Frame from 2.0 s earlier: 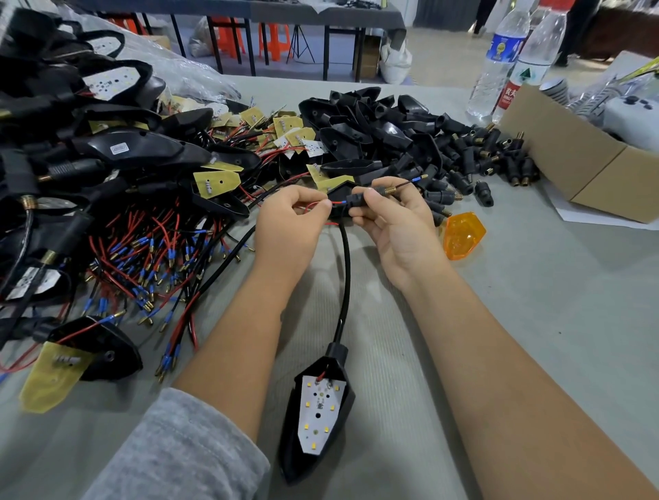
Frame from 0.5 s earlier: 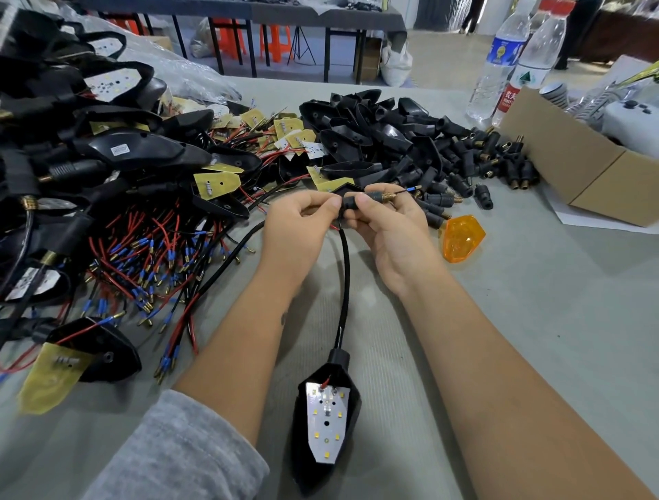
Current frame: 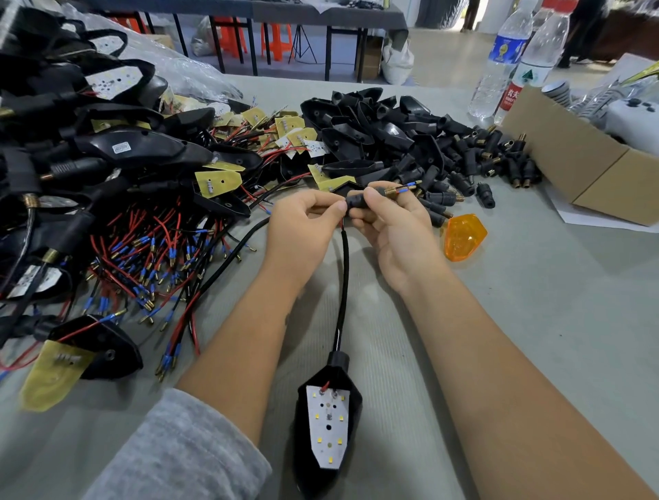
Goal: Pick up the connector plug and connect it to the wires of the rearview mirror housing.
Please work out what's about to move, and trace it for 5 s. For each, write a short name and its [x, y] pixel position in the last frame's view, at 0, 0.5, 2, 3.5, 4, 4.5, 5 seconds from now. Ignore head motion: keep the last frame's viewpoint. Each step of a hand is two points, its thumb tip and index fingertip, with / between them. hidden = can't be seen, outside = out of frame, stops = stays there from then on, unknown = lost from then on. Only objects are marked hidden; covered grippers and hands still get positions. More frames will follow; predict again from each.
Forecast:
black mirror housing with white LED board and cable: [327, 425] [343, 422] [330, 391] [296, 403] [302, 368] [303, 363] [304, 336]
black connector plug with brass tip: [360, 200] [371, 199] [378, 198] [377, 201] [378, 202] [371, 203] [362, 205]
left hand: [339, 204]/[347, 201] [348, 213]/[354, 209] [361, 228]/[357, 199] [361, 227]/[342, 202] [352, 225]/[362, 239] [351, 218]/[362, 234] [347, 227]/[349, 250]
right hand: [364, 194]/[370, 186] [375, 187]/[380, 186] [360, 195]/[364, 195] [356, 200]/[362, 198] [374, 190]/[374, 189] [358, 200]/[358, 192] [350, 204]/[350, 203]

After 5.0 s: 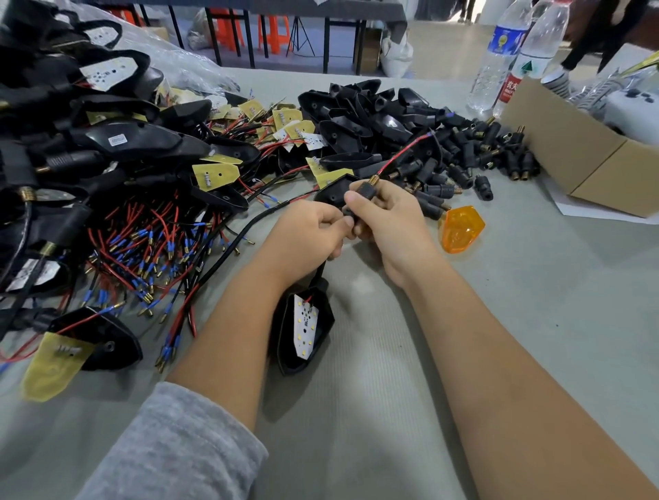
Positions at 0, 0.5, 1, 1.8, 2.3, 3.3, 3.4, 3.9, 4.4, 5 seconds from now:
black mirror housing with white LED board and cable: [303, 328] [315, 296] [322, 285] [317, 262] [329, 234] [330, 211] [327, 211] [325, 212] [295, 156] [282, 165]
black connector plug with brass tip: [360, 197] [357, 195] [372, 191] [379, 188] [381, 189] [387, 186] [386, 186] [377, 186] [368, 173] [330, 187]
left hand: [345, 219]/[347, 243] [346, 217]/[350, 240] [346, 228]/[352, 240] [346, 218]/[358, 231] [345, 198]/[356, 203] [322, 187]/[350, 185] [326, 188]/[351, 186] [325, 193]/[347, 185] [276, 160]/[300, 162] [314, 189]/[318, 186]
right hand: [348, 197]/[348, 195] [344, 197]/[345, 194] [359, 189]/[360, 185] [375, 177]/[372, 180] [380, 175]/[380, 176] [393, 171]/[391, 172] [391, 171]/[388, 172] [383, 170]/[373, 173] [392, 170]/[382, 176] [356, 199]/[357, 194]

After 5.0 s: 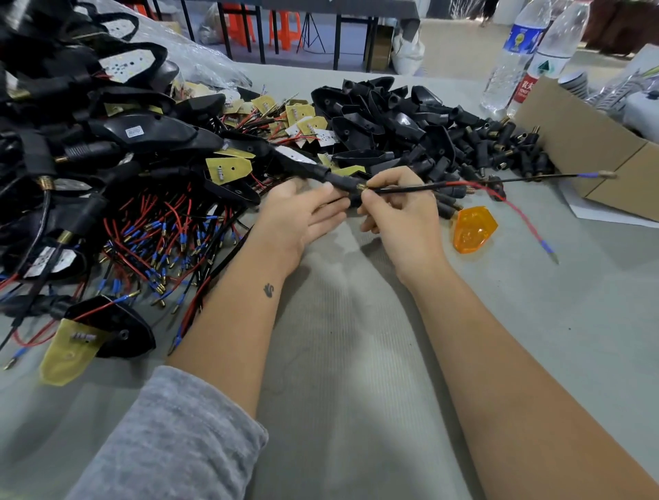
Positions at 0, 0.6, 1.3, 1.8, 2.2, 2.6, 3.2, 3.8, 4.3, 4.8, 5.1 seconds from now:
black mirror housing with white LED board and cable: [295, 160] [315, 140] [350, 153] [383, 181] [379, 171] [386, 175] [390, 178] [399, 182] [392, 168] [243, 86] [129, 55]
black connector plug with brass tip: [343, 183] [316, 179] [325, 188] [348, 199] [345, 201] [352, 207] [354, 206] [348, 227] [333, 195] [146, 118] [31, 101]
left hand: [326, 185]/[330, 182] [315, 195]/[326, 175] [327, 185]/[337, 158] [358, 180]/[372, 194] [356, 189]/[364, 208] [363, 196]/[369, 216] [366, 193]/[377, 211] [330, 233]/[320, 249] [307, 199]/[305, 203] [119, 126]/[114, 132] [4, 112]/[12, 128]
right hand: [369, 196]/[370, 190] [336, 245]/[304, 245] [360, 177]/[359, 173] [391, 176]/[394, 178] [391, 170]/[395, 164] [395, 169]/[398, 166] [392, 179]/[384, 188] [399, 182]/[397, 189] [391, 168]/[387, 176] [242, 94]/[243, 102] [132, 66]/[139, 79]

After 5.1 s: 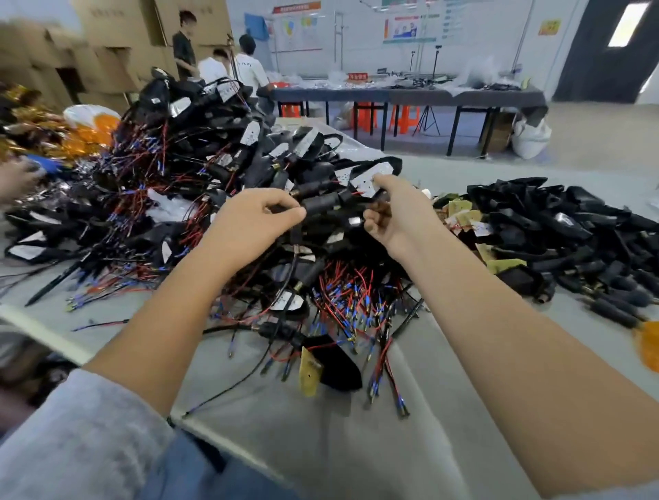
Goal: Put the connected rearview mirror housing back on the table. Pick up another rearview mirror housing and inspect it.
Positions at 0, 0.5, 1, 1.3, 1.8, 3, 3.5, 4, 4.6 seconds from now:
black mirror housing with white LED board and cable: [373, 176] [353, 176] [346, 178] stops
black connector plug with brass tip: [320, 204] [303, 191] [303, 192] [304, 194] stops
yellow-backed LED board with cable: [501, 263] [501, 263] [501, 263] [501, 263] [501, 263] [572, 267] [574, 271] outside outside
left hand: [304, 209]/[304, 218] [278, 179]/[277, 185] [291, 201]/[284, 178] [327, 217]/[322, 201] [471, 294]/[471, 284] [501, 288]/[512, 269] [508, 288]/[519, 258] [492, 290]/[497, 279] [506, 289]/[502, 290]
right hand: [370, 181]/[372, 190] [367, 176]/[357, 178] [444, 239]/[436, 238] [485, 265]/[478, 265] [501, 287]/[491, 283] [555, 270]/[555, 280] [532, 278]/[534, 276] [615, 272]/[604, 271] [564, 271]/[544, 279]

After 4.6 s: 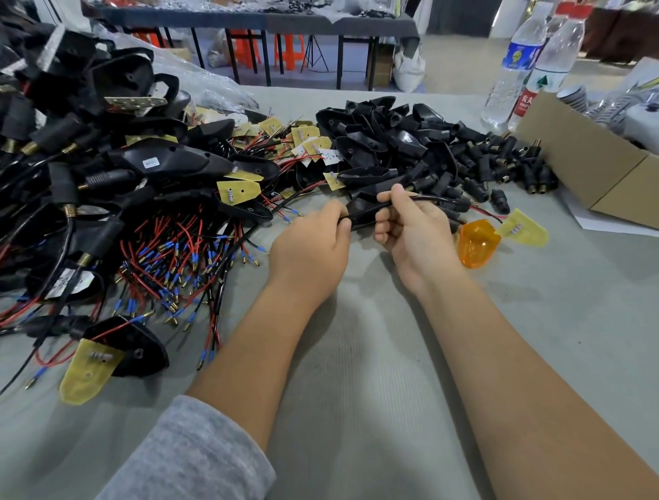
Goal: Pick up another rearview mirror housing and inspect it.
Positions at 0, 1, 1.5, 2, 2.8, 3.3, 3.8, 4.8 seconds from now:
yellow-backed LED board with cable: [523, 229] [501, 204] [612, 279] [575, 273] [557, 255] [543, 237] [528, 244] [494, 214]
black mirror housing shell: [362, 210] [362, 210] [362, 210] [357, 219] [349, 218] [353, 222] [352, 218] [361, 208]
left hand: [342, 216]/[342, 217] [342, 239]/[349, 220] [340, 214]/[322, 253] [335, 228]/[348, 233] [329, 223]/[328, 199] [342, 224]/[348, 201] [339, 216]/[334, 196] [347, 216]/[338, 201]
right hand: [393, 188]/[375, 199] [349, 219]/[344, 216] [425, 193]/[424, 193] [397, 200]/[392, 201] [399, 195]/[388, 200] [364, 209]/[360, 210] [351, 218]/[345, 215] [362, 199]/[356, 211]

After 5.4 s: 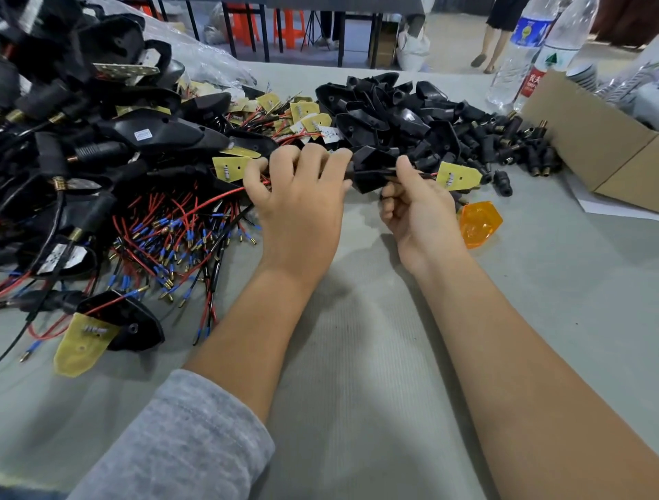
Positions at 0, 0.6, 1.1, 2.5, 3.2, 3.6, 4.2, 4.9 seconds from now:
yellow-backed LED board with cable: [458, 176] [410, 171] [394, 181] [368, 204] [370, 187] [375, 194] [375, 194] [372, 206]
black mirror housing shell: [369, 170] [345, 186] [342, 185] [361, 206] [363, 182] [368, 196] [369, 195] [377, 206]
left hand: [340, 175]/[336, 157] [328, 196]/[321, 190] [315, 190]/[312, 178] [340, 220]/[340, 210] [338, 208]/[333, 200] [351, 211]/[341, 202] [353, 212]/[344, 203] [355, 214]/[358, 196]
right hand: [395, 159]/[389, 178] [356, 187]/[343, 206] [423, 168]/[405, 180] [382, 197]/[381, 185] [377, 184]/[387, 168] [371, 189]/[382, 178] [374, 180]/[387, 185] [373, 196]/[364, 184]

